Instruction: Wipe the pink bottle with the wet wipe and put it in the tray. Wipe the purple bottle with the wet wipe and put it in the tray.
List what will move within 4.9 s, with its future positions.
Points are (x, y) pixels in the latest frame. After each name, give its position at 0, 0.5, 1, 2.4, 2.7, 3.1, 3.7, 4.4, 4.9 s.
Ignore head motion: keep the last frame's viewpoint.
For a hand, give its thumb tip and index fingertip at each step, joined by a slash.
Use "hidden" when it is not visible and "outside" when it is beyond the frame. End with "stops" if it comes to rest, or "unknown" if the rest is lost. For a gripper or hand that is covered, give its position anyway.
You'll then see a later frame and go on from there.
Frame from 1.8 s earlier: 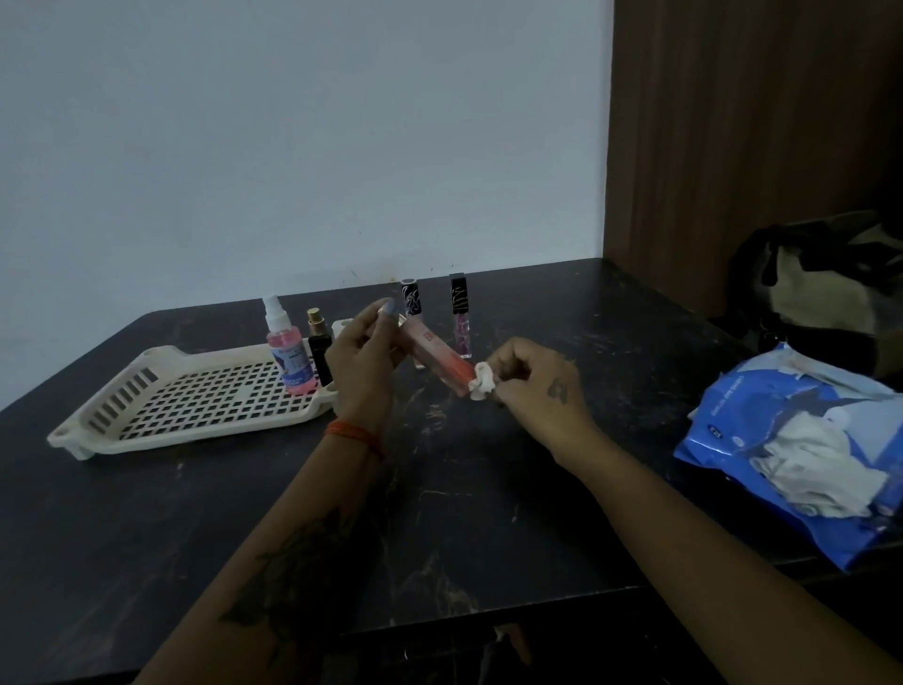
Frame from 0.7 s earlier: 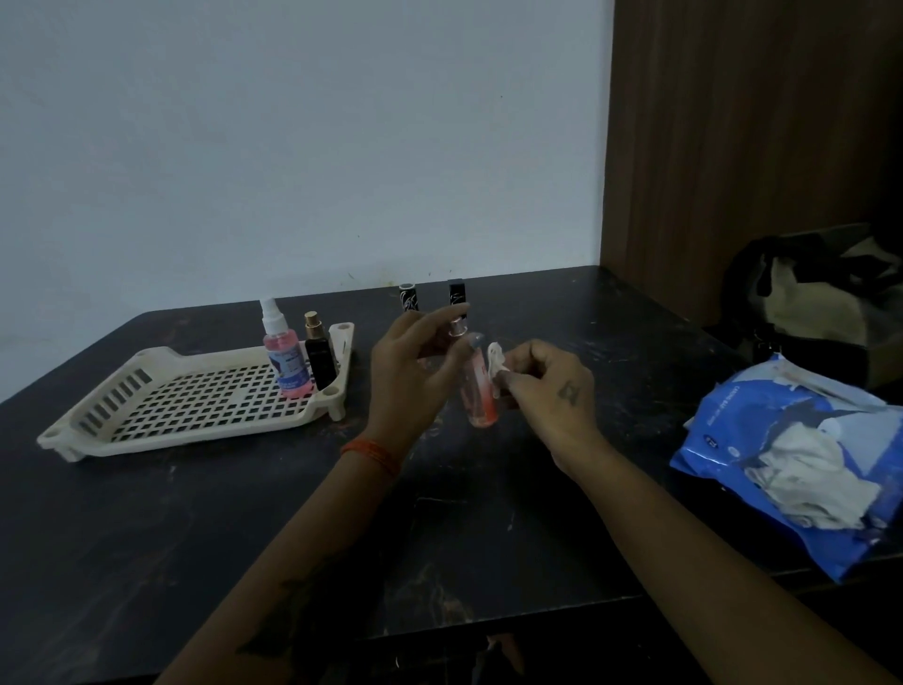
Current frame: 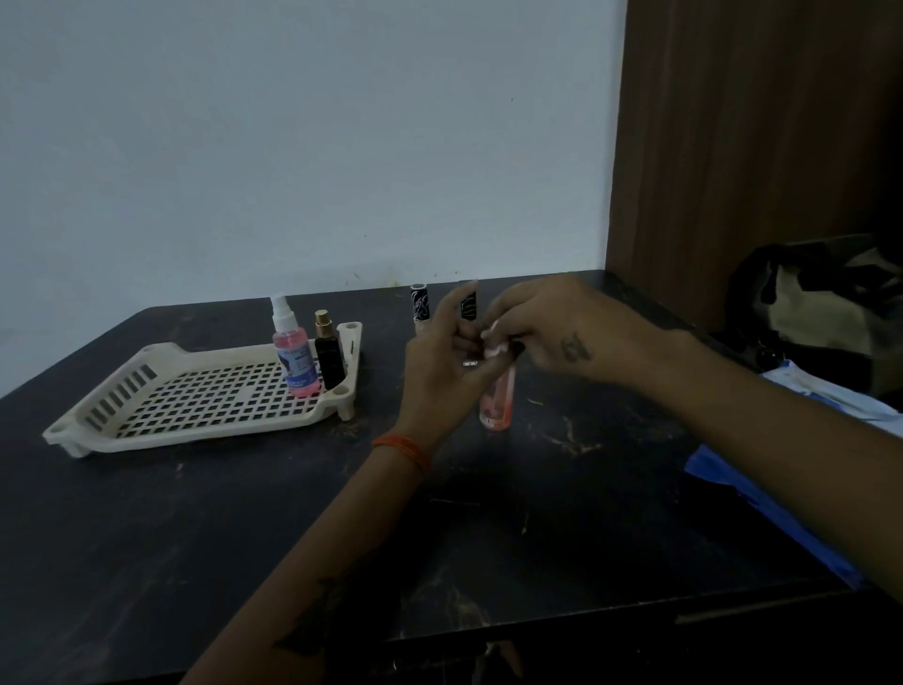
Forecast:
pink-orange perfume bottle with silver nozzle: (497, 388) (499, 387) (497, 377) (231, 327) (240, 354) (243, 355) (239, 355) (246, 352) (246, 352)
small crumpled white wet wipe: (494, 345) (487, 334) (529, 293) (549, 407) stops
left hand: (513, 346)/(478, 282) (514, 343)/(482, 285) (515, 343)/(477, 286) (180, 289)/(191, 300) (194, 317)/(210, 329) (202, 322)/(215, 333) (196, 324)/(206, 333) (458, 326)/(458, 316) (452, 350)/(453, 333)
right hand: (507, 342)/(486, 344) (500, 321)/(495, 324) (535, 304)/(544, 292) (201, 270)/(217, 259) (204, 311)/(219, 292) (210, 313)/(227, 295) (206, 309)/(232, 290) (485, 309)/(491, 294) (458, 340)/(468, 332)

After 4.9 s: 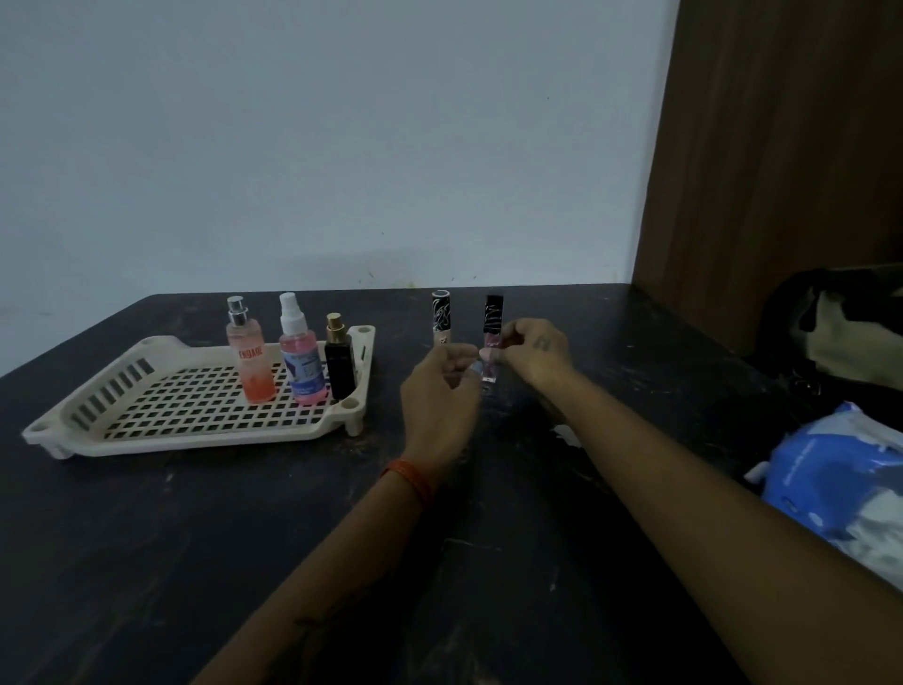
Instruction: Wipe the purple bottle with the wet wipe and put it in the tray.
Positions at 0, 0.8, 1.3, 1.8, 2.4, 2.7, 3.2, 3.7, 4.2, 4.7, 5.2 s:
small crumpled white wet wipe: (567, 435) (573, 435) (492, 374) (524, 339) (503, 354) (499, 376) (495, 368) (508, 372) (495, 391) (484, 426) (500, 390)
purple lip gloss bottle with black cap: (491, 338) (512, 388) (508, 394) (514, 389) (511, 390) (505, 389) (503, 387) (499, 380) stops
left hand: (474, 366)/(475, 348) (502, 395)/(518, 383) (501, 400)/(520, 383) (503, 402)/(520, 384) (501, 399)/(514, 379) (495, 397)/(508, 376) (491, 389)/(500, 373) (490, 385)/(498, 374) (484, 389)/(495, 375) (482, 391)/(497, 373) (484, 396)/(508, 373)
right hand: (479, 353)/(490, 345) (570, 437)/(564, 418) (503, 383)/(489, 369) (552, 348)/(535, 325) (529, 358)/(520, 341) (518, 374)/(517, 372) (515, 376)/(511, 361) (517, 379)/(515, 368) (509, 398)/(509, 387) (497, 430)/(488, 413) (520, 398)/(513, 384)

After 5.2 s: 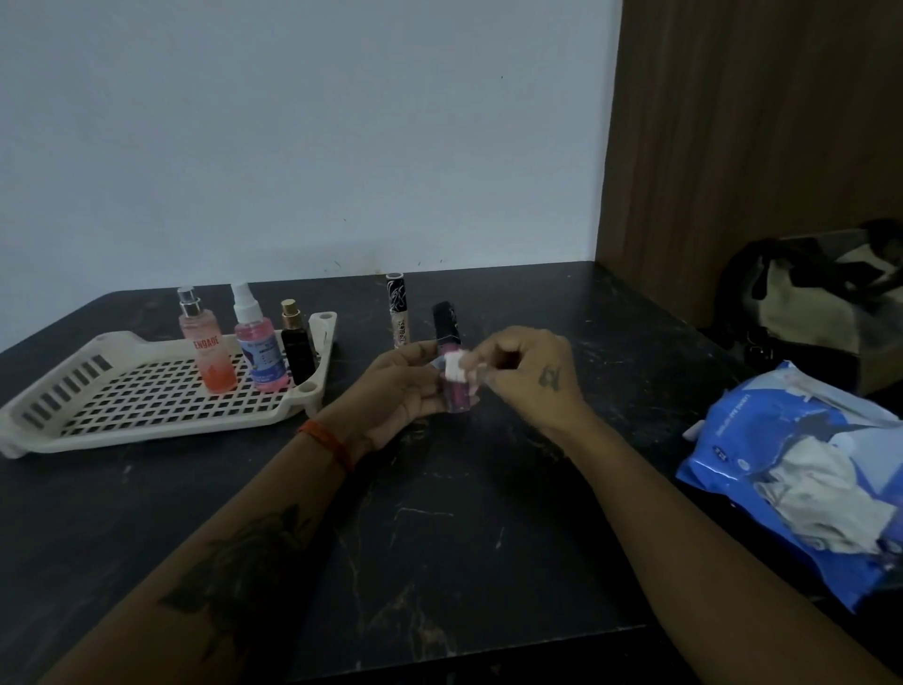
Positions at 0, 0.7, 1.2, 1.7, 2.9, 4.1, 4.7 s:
small crumpled white wet wipe: (457, 367) (449, 383) (444, 395) (499, 294) (454, 343) (487, 306) (445, 348)
purple lip gloss bottle with black cap: (451, 356) (452, 355) (456, 357) (468, 368) (465, 371) (467, 370) (454, 368)
left hand: (441, 373)/(463, 350) (439, 369)/(463, 348) (443, 373)/(466, 351) (460, 379)/(479, 346) (459, 381)/(484, 340) (463, 377)/(484, 345) (443, 352)/(463, 343)
right hand: (473, 373)/(465, 359) (461, 386)/(458, 369) (461, 392)/(453, 373) (523, 307)/(512, 287) (473, 342)/(470, 327) (495, 316)/(499, 288) (463, 349)/(453, 336)

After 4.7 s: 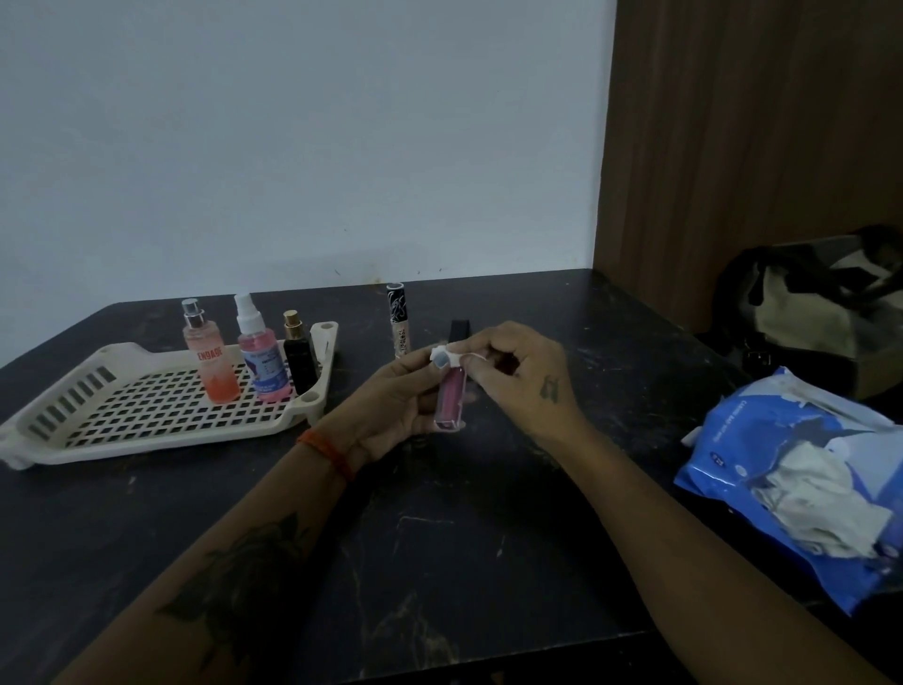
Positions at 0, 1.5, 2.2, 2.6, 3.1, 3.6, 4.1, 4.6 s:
small crumpled white wet wipe: (446, 357) (444, 381) (452, 454) (442, 326) (451, 444) (491, 374) (480, 330) (474, 344)
left hand: (443, 361)/(464, 353) (444, 372)/(457, 348) (444, 365)/(458, 335) (455, 370)/(475, 339) (441, 363)/(458, 331) (449, 371)/(469, 337) (454, 375)/(476, 342) (453, 374)/(479, 338)
right hand: (464, 358)/(453, 346) (476, 394)/(454, 378) (473, 451)/(454, 446) (471, 327)/(454, 313) (473, 436)/(452, 429) (508, 374)/(503, 367) (503, 328)/(492, 315) (491, 344)/(482, 339)

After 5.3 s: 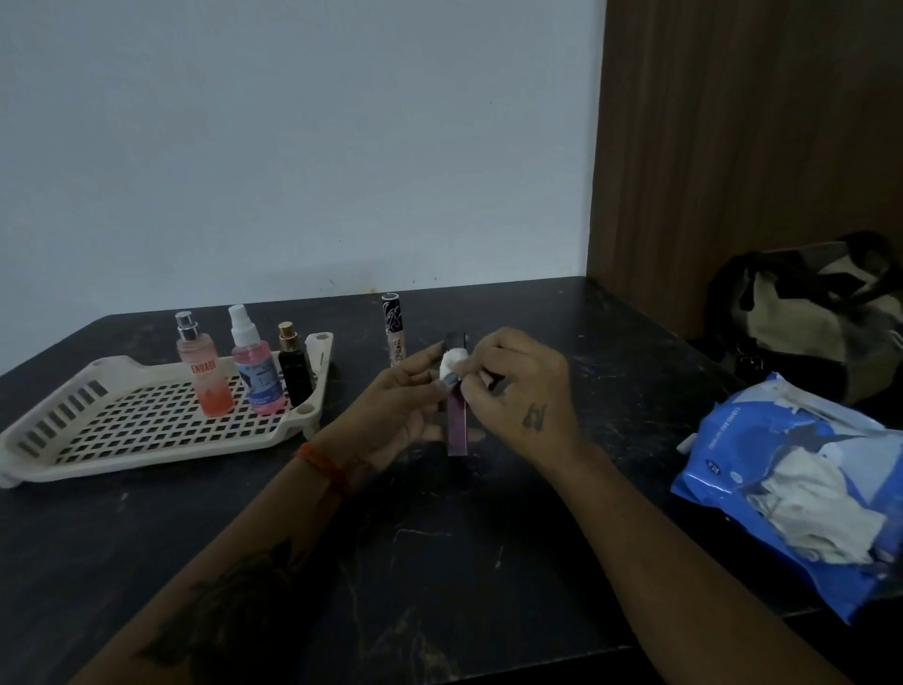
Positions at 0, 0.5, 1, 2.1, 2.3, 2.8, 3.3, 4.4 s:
small crumpled white wet wipe: (453, 363) (454, 353) (453, 415) (438, 414) (457, 423) (442, 450) (473, 355) (481, 412)
purple lip gloss bottle with black cap: (456, 395) (449, 380) (436, 374) (437, 374) (439, 377) (441, 385) (451, 395) (432, 360)
left hand: (456, 387)/(476, 352) (442, 369)/(465, 329) (426, 362)/(451, 330) (426, 365)/(456, 335) (430, 364)/(458, 335) (434, 374)/(453, 341) (446, 380)/(469, 348) (412, 342)/(428, 330)
right hand: (472, 369)/(466, 372) (469, 366)/(460, 358) (470, 412)/(455, 404) (460, 414)/(449, 407) (468, 407)/(459, 407) (455, 451)/(436, 461) (489, 364)/(478, 353) (489, 421)/(482, 404)

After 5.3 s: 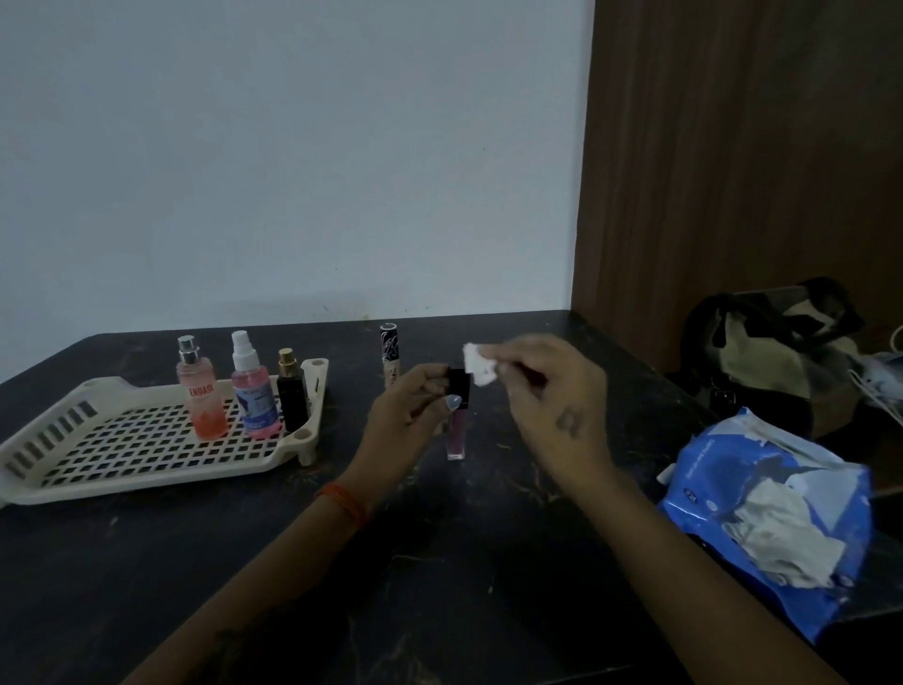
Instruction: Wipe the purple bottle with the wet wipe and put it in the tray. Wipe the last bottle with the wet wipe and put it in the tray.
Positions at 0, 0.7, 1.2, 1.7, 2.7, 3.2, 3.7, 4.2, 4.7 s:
small crumpled white wet wipe: (480, 364) (491, 371) (504, 436) stops
purple lip gloss bottle with black cap: (457, 414) (455, 412) (452, 409) (356, 382) (130, 394) (123, 396) (135, 394) (146, 393) (146, 393)
beige cosmetic tube with black-and-white patterned cap: (391, 362) (391, 362) (391, 362) (391, 362) (391, 362) (391, 362) (391, 362) (391, 362) (415, 378)
left hand: (455, 398)/(460, 373) (453, 396)/(460, 376) (451, 396)/(455, 375) (284, 355)/(304, 324) (91, 374)/(97, 356) (90, 374)/(95, 356) (114, 358)/(115, 326) (362, 373)/(353, 330) (413, 385)/(417, 374)
right hand: (503, 365)/(481, 347) (499, 374)/(492, 362) (452, 367)/(440, 349) (361, 329)/(346, 326) (142, 341)/(136, 336) (131, 348)/(126, 339) (272, 268)/(267, 253) (399, 387)/(407, 366) (407, 394)/(420, 370)

